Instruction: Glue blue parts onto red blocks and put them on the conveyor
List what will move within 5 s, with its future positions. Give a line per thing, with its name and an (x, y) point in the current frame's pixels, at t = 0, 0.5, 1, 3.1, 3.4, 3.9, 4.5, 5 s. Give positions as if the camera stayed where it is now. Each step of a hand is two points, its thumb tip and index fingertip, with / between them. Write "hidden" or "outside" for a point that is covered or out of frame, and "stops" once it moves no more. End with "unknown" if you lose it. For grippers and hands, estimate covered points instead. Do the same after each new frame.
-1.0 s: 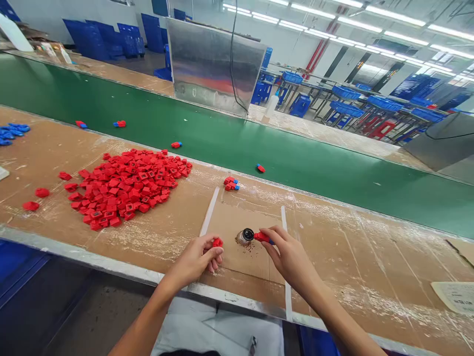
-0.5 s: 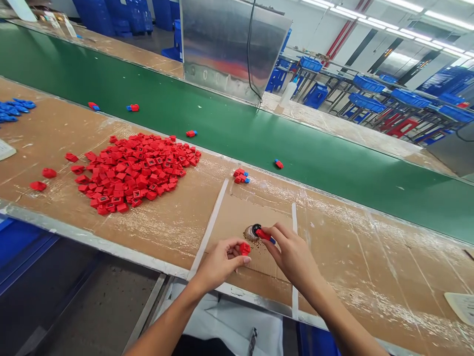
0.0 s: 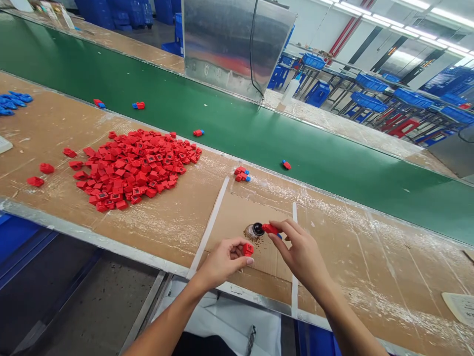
red block with blue tip: (271, 229) (268, 239) (258, 255) hidden hidden hidden hidden hidden
red block with blue tip: (286, 165) (286, 165) (286, 165) hidden (333, 192) (286, 236) (263, 234) (261, 234)
small red socket block: hidden hidden hidden (173, 200) (209, 214) (240, 240) stops
left hand: (254, 261)/(253, 253) (254, 264)/(255, 257) (253, 267)/(257, 262) (184, 202)/(177, 201) (215, 218)/(214, 214) (244, 247)/(246, 242) (242, 250)/(245, 240) (243, 251)/(246, 241)
right hand: (272, 233)/(269, 226) (272, 244)/(268, 234) (261, 259)/(256, 252) unknown

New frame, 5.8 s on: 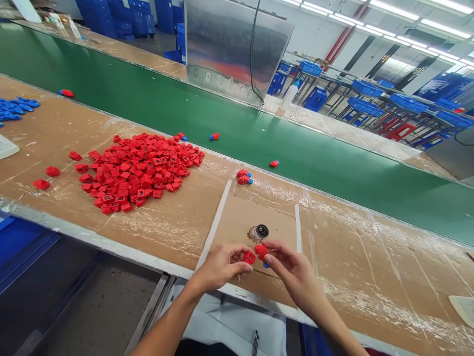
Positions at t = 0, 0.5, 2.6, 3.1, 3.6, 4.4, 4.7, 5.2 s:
red block with blue tip: (274, 164) (274, 164) (305, 175) (317, 223) (305, 246) (271, 237) stops
small red socket block: hidden hidden (180, 205) (193, 216) (204, 231) (245, 246) (250, 250) (251, 253)
left hand: (255, 268)/(256, 263) (255, 269)/(257, 266) (187, 207)/(182, 202) (191, 219)/(197, 222) (203, 234)/(209, 223) (250, 255)/(252, 246) (256, 260)/(257, 250) (261, 265)/(257, 257)
right hand: (267, 254)/(260, 246) (262, 264)/(254, 257) (304, 174)/(301, 174) (323, 219)/(310, 216) (310, 245)/(298, 236) (273, 240)/(268, 234) (271, 241)/(266, 235) (276, 240)/(274, 231)

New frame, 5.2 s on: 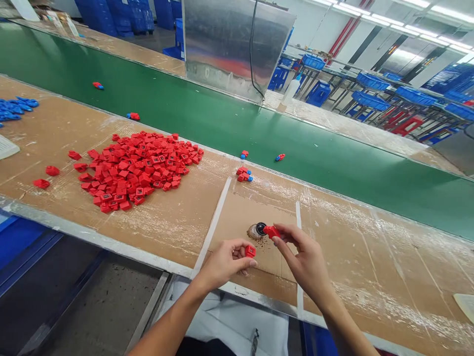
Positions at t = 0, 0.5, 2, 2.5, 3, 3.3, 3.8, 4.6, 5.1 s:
red block with blue tip: (272, 232) (261, 254) hidden hidden hidden hidden hidden hidden hidden
red block with blue tip: (280, 157) (280, 157) (280, 157) (280, 157) (355, 124) (355, 192) (282, 231) (268, 234) (258, 248)
small red socket block: hidden hidden (165, 182) (162, 191) (206, 212) (239, 228) (242, 240) (243, 244) (248, 251)
left hand: (260, 263)/(256, 255) (257, 266)/(261, 260) (170, 186)/(168, 182) (169, 193)/(164, 192) unknown
right hand: (276, 238)/(273, 229) (265, 258)/(261, 251) unknown

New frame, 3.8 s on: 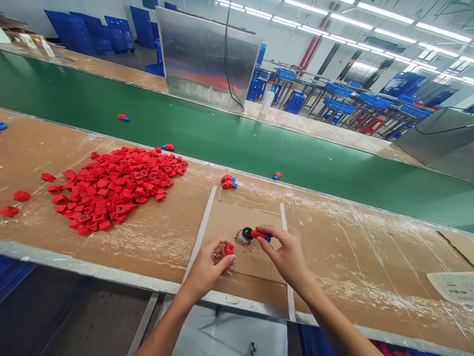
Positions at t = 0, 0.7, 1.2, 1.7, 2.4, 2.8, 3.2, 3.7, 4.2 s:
red block with blue tip: (260, 235) (245, 240) (240, 256) (239, 263) outside hidden hidden hidden hidden
small red socket block: (230, 249) (231, 253) (235, 259) (234, 263) (413, 349) hidden hidden hidden hidden
red block with blue tip: (277, 176) (277, 176) (277, 176) (277, 176) (277, 176) (277, 176) (322, 150) (319, 201) (286, 244)
small red socket block: hidden hidden hidden hidden hidden hidden (166, 203) (176, 226) (198, 240)
left hand: (237, 256)/(234, 251) (237, 261)/(237, 254) (240, 267)/(241, 262) (238, 270)/(241, 272) (193, 207)/(186, 207) unknown
right hand: (260, 236)/(256, 232) (254, 242)/(252, 239) (249, 260)/(245, 251) (245, 267)/(237, 269) (392, 340)/(391, 332) unknown

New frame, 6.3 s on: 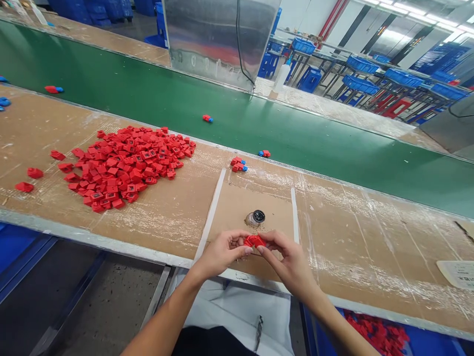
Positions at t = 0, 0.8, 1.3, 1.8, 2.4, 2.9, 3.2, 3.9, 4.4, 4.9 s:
red block with blue tip: (258, 241) (261, 256) hidden hidden hidden hidden hidden hidden hidden hidden
small red socket block: (249, 241) (248, 252) hidden hidden hidden hidden hidden hidden hidden hidden
red block with blue tip: (264, 153) (264, 153) (264, 153) (297, 134) (314, 158) (308, 173) (280, 215) (264, 218) (267, 214) (275, 222)
small red socket block: hidden hidden (168, 172) (183, 191) (206, 219) (217, 218) (219, 222) (224, 225) (241, 234) (248, 238)
left hand: (255, 249)/(258, 243) (249, 254)/(249, 236) (175, 173)/(170, 174) (178, 177)/(176, 182) (209, 213)/(215, 215) (221, 215)/(224, 213) (224, 221)/(227, 216) (232, 230)/(232, 225) (248, 244)/(248, 236) (254, 247)/(253, 245)
right hand: (260, 246)/(256, 240) (265, 258)/(260, 253) unknown

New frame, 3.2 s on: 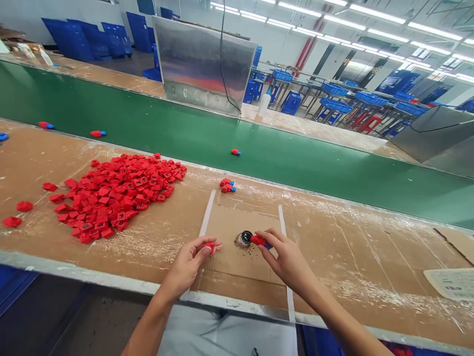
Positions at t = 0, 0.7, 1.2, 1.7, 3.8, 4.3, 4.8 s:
small red socket block: (210, 247) (214, 250) (232, 259) (239, 262) hidden hidden hidden
red block with blue tip: (236, 152) (236, 152) (236, 152) (236, 152) (236, 152) (236, 152) (292, 152)
small red socket block: hidden hidden hidden hidden (170, 177) (177, 184) (182, 189)
left hand: (213, 246)/(217, 240) (221, 255)/(222, 249) (238, 269)/(238, 260) (244, 272)/(244, 268) (183, 186)/(178, 179) (180, 174)/(177, 179) (184, 192)/(183, 191)

